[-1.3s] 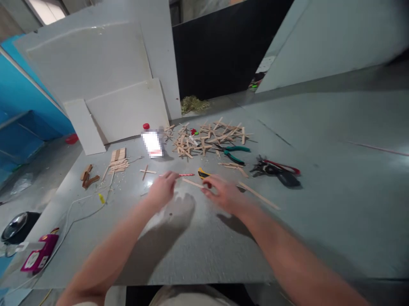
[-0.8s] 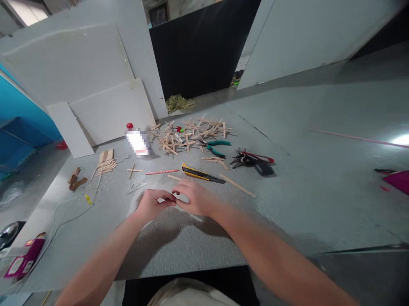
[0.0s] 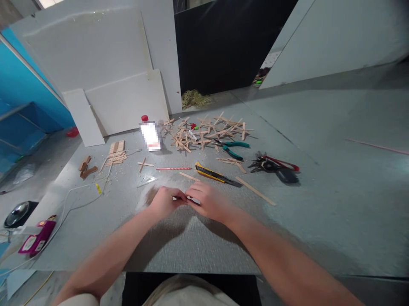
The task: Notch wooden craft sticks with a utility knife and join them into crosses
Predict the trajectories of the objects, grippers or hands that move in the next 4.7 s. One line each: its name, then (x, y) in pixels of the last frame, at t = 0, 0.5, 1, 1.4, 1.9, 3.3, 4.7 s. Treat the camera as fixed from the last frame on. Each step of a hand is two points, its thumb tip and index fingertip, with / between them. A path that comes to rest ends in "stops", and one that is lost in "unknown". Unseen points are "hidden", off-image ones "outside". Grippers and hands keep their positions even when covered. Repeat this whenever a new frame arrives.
pink pen: (174, 168) (174, 168) (174, 168) (174, 168) (174, 168) (174, 168) (196, 182)
left hand: (186, 202)/(188, 204) (188, 205)/(185, 204) (190, 202)/(184, 202) (180, 196)/(175, 196) (167, 194)/(167, 194) (172, 204)/(177, 198) unknown
right hand: (187, 200)/(186, 202) (185, 199)/(187, 201) (188, 197)/(188, 201) (190, 191)/(190, 193) (194, 191)/(189, 186) (189, 189)/(184, 188) (179, 173)/(180, 166)

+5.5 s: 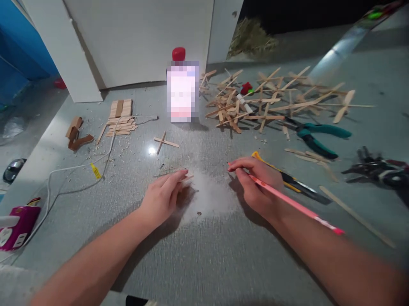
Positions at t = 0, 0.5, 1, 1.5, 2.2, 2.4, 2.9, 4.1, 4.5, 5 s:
wooden craft stick: (187, 179) (191, 187) (199, 215) (192, 198) (207, 200) (206, 199) (204, 199) (202, 191) stops
pink pen: (288, 200) (285, 197) (252, 201) (227, 234) (226, 211) (225, 210) (225, 210) (225, 200) (228, 200) (229, 201)
small clear ruler: (167, 173) (167, 173) (167, 173) (167, 173) (165, 173) (165, 172) (171, 178) (200, 192) (201, 190) (201, 186)
left hand: (177, 184)/(186, 174) (184, 185)/(187, 189) (196, 196)/(206, 198) (161, 169)/(167, 160) (171, 177)/(171, 162) (172, 174)/(175, 161) (171, 174)/(167, 172) (194, 192)/(200, 183) (194, 192)/(199, 183) (196, 184)/(201, 177)
right hand: (238, 170)/(230, 173) (237, 169)/(229, 170) (228, 176)/(223, 184) (206, 213)/(196, 213) (211, 194)/(201, 195) (210, 193)/(201, 194) (211, 192)/(201, 193) (206, 199)/(206, 188) (214, 185)/(205, 185) (215, 186)/(205, 184)

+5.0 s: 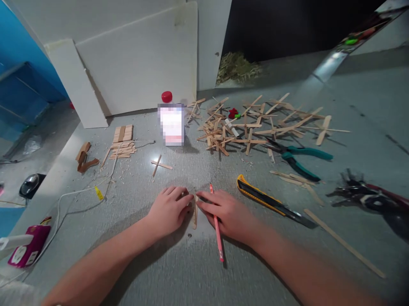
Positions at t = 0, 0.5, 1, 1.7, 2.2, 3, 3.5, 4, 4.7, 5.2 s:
pink pen: (217, 224) (218, 221) (219, 221) (219, 223) (218, 223) (218, 222) (218, 222) (218, 222) (233, 215) (236, 216)
small clear ruler: (192, 208) (192, 198) stops
left hand: (188, 206)/(193, 199) (194, 214)/(194, 198) (196, 216)/(194, 197) stops
right hand: (205, 209)/(197, 206) (208, 208)/(196, 201) (211, 208)/(198, 204) (209, 208)/(197, 205) (209, 209)/(198, 206) (208, 208)/(198, 206) (209, 208)/(198, 205) (208, 208)/(198, 204) (215, 205)/(201, 198) (207, 207)/(212, 209)

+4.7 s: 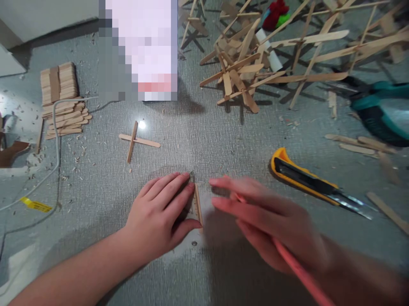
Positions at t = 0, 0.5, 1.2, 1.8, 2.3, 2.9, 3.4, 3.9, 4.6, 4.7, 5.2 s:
pink pen: (284, 252) (285, 246) (286, 246) (286, 246) (283, 250) (266, 254) (280, 251) (282, 250) stops
left hand: (202, 224)/(194, 186) (202, 222)/(195, 188) (201, 221)/(199, 192) (200, 220)/(199, 193) (201, 221)/(199, 192) (202, 222)/(195, 188) stops
right hand: (235, 217)/(209, 206) (218, 214)/(229, 224) (215, 211)/(230, 226) (217, 211)/(228, 223) (220, 214)/(223, 221) (218, 219)/(219, 229) (219, 216)/(222, 223) (215, 215)/(227, 226) stops

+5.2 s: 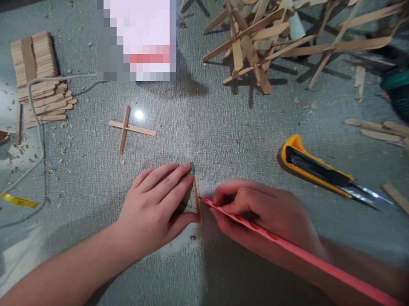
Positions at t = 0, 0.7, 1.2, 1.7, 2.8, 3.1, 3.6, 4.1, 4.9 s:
pink pen: (294, 249) (298, 250) (305, 252) (304, 251) (302, 250) (302, 249) (301, 249) (303, 247) (304, 246)
left hand: (202, 216)/(193, 179) (200, 215)/(196, 184) (196, 214)/(195, 188) stops

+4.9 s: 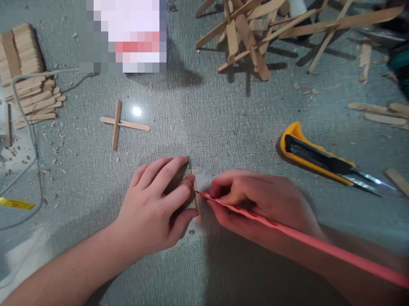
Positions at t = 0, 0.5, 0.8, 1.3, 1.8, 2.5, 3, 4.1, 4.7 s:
wooden craft stick: (197, 198) (196, 197) (193, 198) (187, 197) (188, 199) (192, 194) (194, 190) stops
pink pen: (302, 237) (308, 237) (309, 251) (315, 274) (311, 254) (305, 258) (291, 252) (294, 224) (292, 210)
small clear ruler: (192, 198) (191, 197) (188, 196) (179, 196) (183, 200) (185, 196) (189, 193) stops
left hand: (193, 208)/(192, 183) (196, 210)/(191, 182) (196, 212)/(187, 182) (188, 205)/(173, 180) (184, 207)/(181, 201) (189, 206)/(179, 195) (185, 207)/(187, 198) (185, 208)/(193, 200) (186, 208)/(193, 198)
right hand: (214, 200)/(230, 214) (223, 203)/(223, 211) (266, 261)/(210, 228) (253, 273)/(200, 235) (250, 267)/(196, 219) (253, 261)/(204, 208) (243, 244)/(195, 204) (262, 226)/(211, 210) (214, 194)/(225, 201)

